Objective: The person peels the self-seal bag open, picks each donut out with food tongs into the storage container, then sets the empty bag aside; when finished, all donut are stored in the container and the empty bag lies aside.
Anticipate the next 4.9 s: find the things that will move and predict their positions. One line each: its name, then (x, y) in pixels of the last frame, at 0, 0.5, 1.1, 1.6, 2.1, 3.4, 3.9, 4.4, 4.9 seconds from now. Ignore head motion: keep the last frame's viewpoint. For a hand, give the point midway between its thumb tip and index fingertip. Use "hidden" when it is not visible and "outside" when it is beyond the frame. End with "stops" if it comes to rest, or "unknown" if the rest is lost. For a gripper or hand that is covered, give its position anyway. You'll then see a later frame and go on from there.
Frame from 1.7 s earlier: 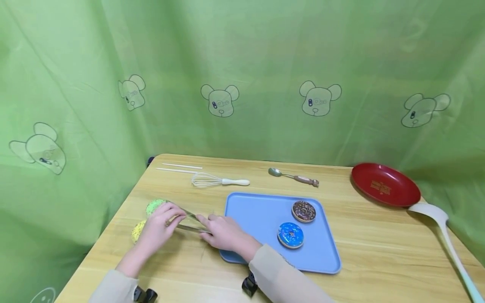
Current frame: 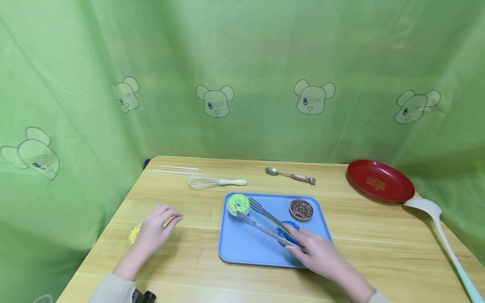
metal food tongs: (271, 226) (284, 225) (291, 225) (268, 229) (238, 236) (190, 231) (183, 235) (181, 235) (179, 237)
green frosted donut: (239, 205) (253, 205) stops
right hand: (295, 233) (306, 232) (312, 230) (291, 235) (263, 240) (214, 233) (206, 236) (207, 235) (202, 237)

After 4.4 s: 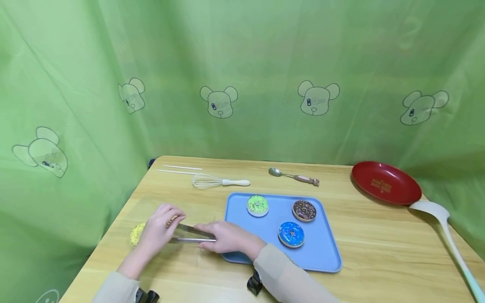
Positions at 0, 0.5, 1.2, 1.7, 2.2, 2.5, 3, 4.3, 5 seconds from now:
metal food tongs: (184, 234) (182, 236) (195, 232) (217, 229) (231, 229) (242, 231) (278, 242) (324, 228) (363, 218)
yellow frosted donut: (139, 235) (139, 235) (166, 227) (183, 221) (197, 217) (207, 218) (236, 223) (243, 232) (243, 232)
clear self-seal bag: (161, 224) (162, 223) (163, 222) (164, 220) (163, 220) (163, 220) (164, 221) (172, 220) (173, 218)
left hand: (197, 216) (200, 216) (199, 214) (199, 214) (198, 213) (199, 213) (200, 212) (206, 225) (208, 224)
right hand: (209, 234) (204, 236) (220, 233) (241, 232) (255, 233) (269, 238) (301, 251) (347, 239) (382, 225)

